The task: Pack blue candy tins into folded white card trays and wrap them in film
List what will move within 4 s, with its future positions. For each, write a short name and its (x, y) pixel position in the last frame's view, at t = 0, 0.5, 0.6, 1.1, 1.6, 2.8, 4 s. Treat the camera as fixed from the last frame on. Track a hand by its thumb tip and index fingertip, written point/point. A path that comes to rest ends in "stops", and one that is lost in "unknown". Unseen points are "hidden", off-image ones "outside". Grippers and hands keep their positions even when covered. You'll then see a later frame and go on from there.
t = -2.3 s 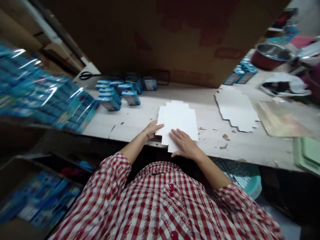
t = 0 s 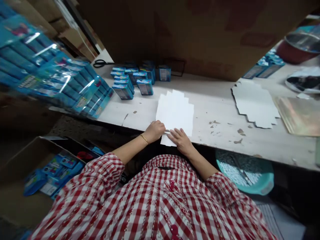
white and blue card tray: (174, 116) (176, 117) (175, 117) (174, 113) (175, 111) (174, 116) (172, 139)
left hand: (165, 130)/(165, 133) (169, 132)/(165, 135) (170, 132)/(166, 135) (173, 131)/(171, 134) (172, 129)/(170, 132) unknown
right hand: (177, 141)/(168, 135) (185, 137)/(181, 135) (183, 133)/(181, 134) (174, 138)/(173, 133) (179, 131)/(176, 130) (183, 124)/(182, 118) (177, 118)/(174, 119)

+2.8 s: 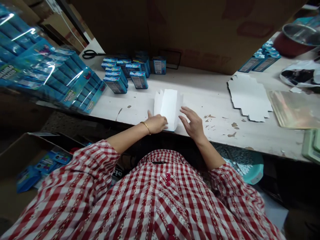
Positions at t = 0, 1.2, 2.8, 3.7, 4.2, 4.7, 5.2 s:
white and blue card tray: (167, 109) (167, 133) (171, 116) (169, 114) (170, 115) (168, 119) (166, 119)
right hand: (177, 117)/(176, 111) (172, 111)/(169, 112) unknown

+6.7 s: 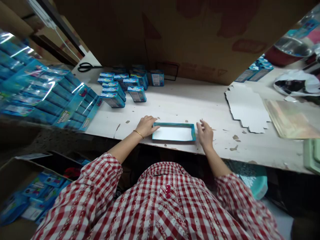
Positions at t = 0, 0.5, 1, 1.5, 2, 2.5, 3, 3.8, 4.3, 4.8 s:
white and blue card tray: (173, 133) (163, 127) (167, 137) stops
row of four blue candy tins: (135, 90) (135, 90) (136, 90) (140, 89) (144, 88) (165, 109) (163, 110) (165, 116) stops
pair of blue candy tins: (157, 79) (157, 79) (157, 79) (157, 79) (157, 79) (157, 79) (157, 79) (157, 79) (157, 79) (146, 78)
left hand: (159, 126)/(158, 120) (154, 133)/(150, 123) (135, 89)/(125, 82) (139, 97)/(127, 81) (146, 97)/(133, 80) (168, 121)/(153, 98) (166, 128)/(151, 103) (169, 134)/(152, 110) stops
right hand: (195, 126)/(196, 122) (161, 104)/(160, 100) (131, 73)/(133, 67) (141, 77)/(141, 70) (153, 78)/(149, 75) (175, 99)/(170, 95) (164, 98)/(164, 93) (168, 102)/(165, 98) (168, 111)/(164, 101) (148, 78)/(150, 74)

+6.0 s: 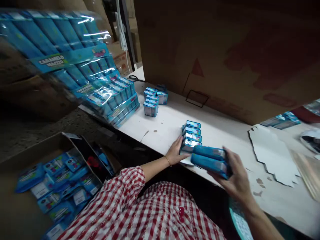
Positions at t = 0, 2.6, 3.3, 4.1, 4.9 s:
row of four blue candy tins: (192, 135) (202, 144) stops
pair of blue candy tins: (210, 161) (199, 168) stops
clear plastic film sleeve: hidden outside (221, 146) (217, 148) (220, 118)
left hand: (191, 157)/(184, 136) (207, 134)/(210, 125) (224, 144)/(222, 144) (210, 155)/(211, 154) (198, 115)/(194, 107)
right hand: (216, 167)/(230, 142) outside (226, 162)/(221, 158) (224, 159)/(223, 163) (239, 122)/(242, 112)

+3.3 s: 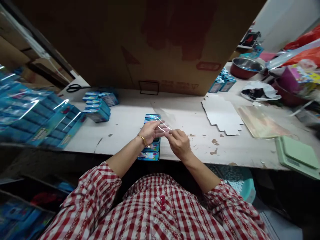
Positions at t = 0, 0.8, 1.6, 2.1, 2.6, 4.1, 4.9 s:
clear plastic film sleeve: (161, 123) (146, 126) (152, 97) (152, 90) (153, 110) stops
left hand: (162, 120)/(164, 121) (141, 135)/(145, 134) (130, 101)/(127, 96) (141, 106)/(141, 106) (146, 121)/(147, 121) (144, 116)/(145, 119) (140, 127)/(141, 128)
right hand: (167, 136)/(164, 134) (152, 134)/(156, 138) (166, 95)/(168, 84) (165, 105)/(165, 105) (162, 120)/(160, 121) (163, 118)/(160, 119) (160, 129)/(159, 130)

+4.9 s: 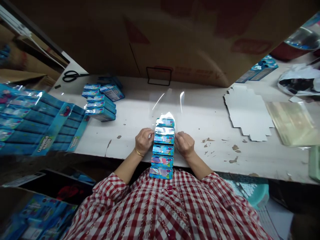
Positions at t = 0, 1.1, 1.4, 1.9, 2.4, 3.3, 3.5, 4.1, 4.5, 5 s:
white and blue card tray: hidden hidden hidden hidden hidden (156, 148) (156, 146) (155, 148) (158, 142) (90, 150)
row of four blue candy tins: (165, 136) (165, 136) (165, 136) (165, 136) (165, 136) (156, 131) (155, 131) (155, 129) (157, 126) (93, 121)
pair of blue candy tins: (162, 167) (162, 167) (162, 167) (162, 167) (162, 167) (150, 151) (150, 151) (150, 150) (151, 150) (67, 165)
clear plastic film sleeve: (166, 112) (165, 119) (163, 129) (161, 141) (160, 152) (154, 138) (154, 137) (153, 137) (155, 135) (82, 140)
left hand: (153, 133)/(153, 133) (153, 135)/(152, 136) (152, 150)/(150, 151) (148, 164)/(147, 164) (147, 177)/(149, 174) (140, 153)/(139, 152) (141, 153)/(140, 154) (135, 163)/(139, 162) (141, 162)/(145, 161) (9, 189)/(34, 176)
right hand: (176, 135)/(173, 134) (174, 137)/(175, 140) (175, 152)/(175, 154) (174, 165)/(176, 164) (175, 177)/(179, 182) (157, 172)/(159, 172) (147, 176)/(142, 168) (160, 149)/(158, 148) (160, 107)/(165, 106) (89, 86)/(107, 85)

